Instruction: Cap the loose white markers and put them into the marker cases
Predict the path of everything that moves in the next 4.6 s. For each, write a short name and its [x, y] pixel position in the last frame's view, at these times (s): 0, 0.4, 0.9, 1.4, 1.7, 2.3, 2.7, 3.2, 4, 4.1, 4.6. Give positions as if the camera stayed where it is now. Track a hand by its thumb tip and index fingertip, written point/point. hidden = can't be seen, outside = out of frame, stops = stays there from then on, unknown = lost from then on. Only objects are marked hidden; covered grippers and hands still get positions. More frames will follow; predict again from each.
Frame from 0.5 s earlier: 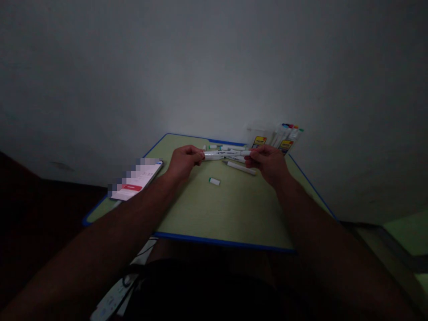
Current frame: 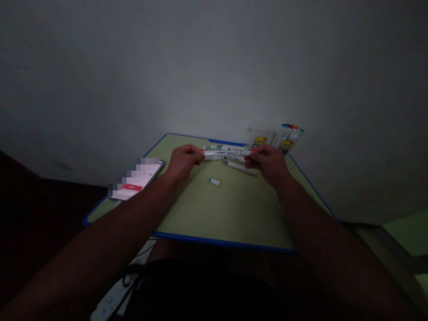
white marker with purple ends: [227, 154] [228, 153] [224, 150] [222, 150] [221, 151] [219, 149] [218, 149] [215, 150] [214, 150] [214, 155] [211, 161]
left hand: [205, 154]/[202, 156] [206, 153]/[202, 154] [210, 153]/[206, 145] [208, 153]/[204, 145] [208, 154]/[204, 145] [203, 148]/[200, 141] [201, 147]/[198, 141] [211, 149]/[207, 146] [217, 155]/[216, 151] [218, 159]/[217, 153] [219, 167]/[220, 159]
right hand: [248, 151]/[253, 153] [248, 151]/[253, 153] [244, 154]/[246, 151] [241, 158]/[244, 149] [240, 158]/[244, 151] [239, 160]/[241, 154] [242, 158]/[242, 152] [235, 161]/[238, 159] [236, 157]/[238, 163] [235, 158]/[238, 163] [228, 168]/[230, 161]

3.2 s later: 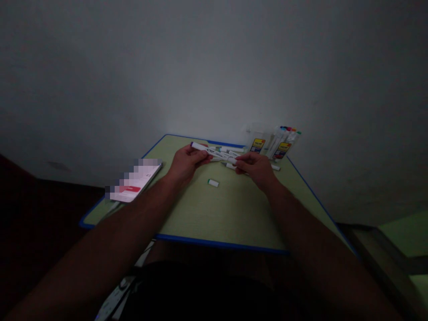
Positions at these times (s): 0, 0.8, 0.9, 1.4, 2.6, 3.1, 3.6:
white marker with purple ends: [213, 152] [212, 152] [212, 157] [209, 163] [227, 157] [232, 156] [234, 156]
left hand: [209, 151]/[205, 148] [215, 157]/[214, 153] [216, 161]/[215, 155] [217, 169]/[219, 161] [216, 162]/[217, 153] [214, 166]/[216, 162] [214, 165]/[213, 166]
right hand: [233, 163]/[236, 161] [234, 159]/[236, 165] [233, 160]/[236, 165] [225, 170]/[228, 163] [241, 159]/[241, 156] [250, 150]/[254, 148] [252, 148]/[256, 149]

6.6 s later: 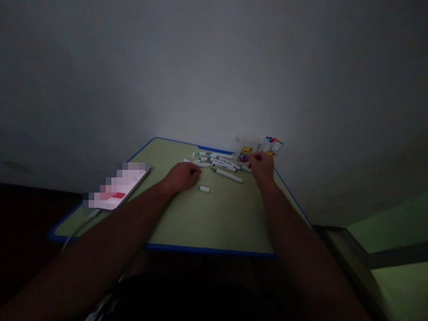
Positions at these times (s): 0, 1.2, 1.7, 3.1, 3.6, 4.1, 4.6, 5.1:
white marker with yellow end: [228, 175] [228, 175] [226, 174] [229, 161] [230, 161] stops
left hand: [198, 173]/[200, 174] [195, 158]/[194, 160] [199, 163]/[197, 162] [202, 162]/[198, 156] [202, 163]/[200, 159] [204, 164]/[201, 161] [197, 160]/[198, 158] [198, 160]/[198, 158]
right hand: [248, 154]/[247, 156] [232, 175]/[232, 173] [232, 176]/[231, 173] [231, 170]/[231, 167] [231, 166]/[230, 161] [233, 163]/[232, 157] [233, 165]/[231, 157] [232, 167]/[230, 161]

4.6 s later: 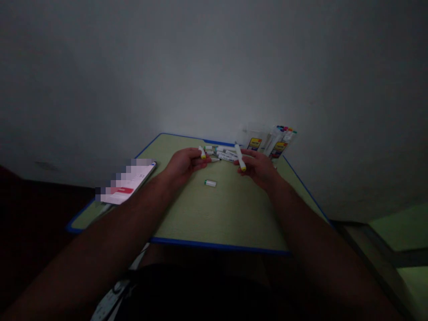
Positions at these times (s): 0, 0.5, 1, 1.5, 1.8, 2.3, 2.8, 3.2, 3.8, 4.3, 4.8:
white marker with yellow end: [240, 158] [239, 156] [238, 155] [238, 154] [237, 155] [236, 158] [235, 158] [233, 159] [230, 155] stops
white cap with yellow end: [203, 153] [202, 154] [201, 151] [201, 152] [200, 153] [201, 156] [204, 157] [209, 159] [210, 156] stops
left hand: [202, 154]/[204, 152] [203, 154]/[204, 151] [206, 154]/[204, 151] [205, 156]/[200, 151] [204, 157]/[201, 150] [205, 158]/[203, 152] [208, 162]/[206, 155] [211, 164]/[209, 156] [211, 157]/[207, 155] [207, 150]/[205, 156] [206, 153]/[207, 153]
right hand: [241, 159]/[238, 150] [240, 160]/[237, 154] [240, 160]/[241, 157] [240, 159]/[242, 157] [239, 160]/[241, 156] [240, 160]/[242, 156] [239, 161]/[242, 156] [237, 161]/[241, 157] [241, 152]/[243, 154] [245, 149]/[243, 154] [245, 151]/[247, 150]

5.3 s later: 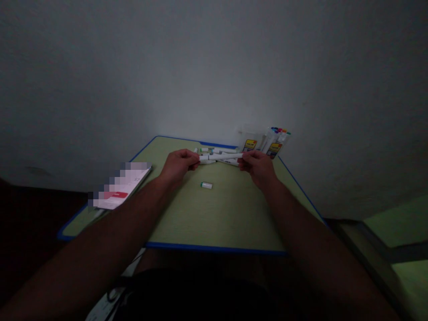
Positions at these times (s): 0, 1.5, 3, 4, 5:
white marker with yellow end: [223, 157] [222, 159] [221, 160] [252, 151] hidden
white cap with yellow end: [203, 158] [203, 161] [203, 157] [243, 165] hidden
left hand: [201, 159]/[198, 159] [200, 162]/[198, 161] [206, 159]/[201, 154] [207, 175]/[207, 174] [207, 174]/[208, 174]
right hand: [241, 153]/[244, 156] [238, 155]/[244, 158] [232, 166]/[233, 159] [247, 153]/[258, 137] unknown

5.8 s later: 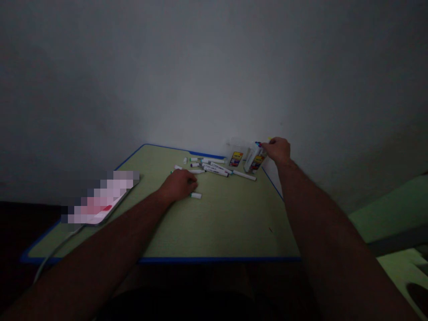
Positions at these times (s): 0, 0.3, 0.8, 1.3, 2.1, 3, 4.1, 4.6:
uncapped white marker with gray tip: [216, 171] [216, 171] [216, 171] [216, 171] [216, 171] [218, 173] [220, 163] [220, 161]
left hand: [197, 183]/[197, 184] [197, 183]/[197, 184] [197, 183]/[196, 184] [193, 181]/[193, 180] [185, 175]/[188, 174] [178, 171]/[182, 168] [190, 163]/[190, 164] [197, 167]/[192, 166]
right hand: [262, 144]/[267, 146] [263, 145]/[266, 146] [274, 138]/[270, 146] [238, 167]/[234, 165] [229, 177]/[224, 171] [224, 177]/[222, 173] [227, 173]/[225, 172] [227, 172]/[226, 172]

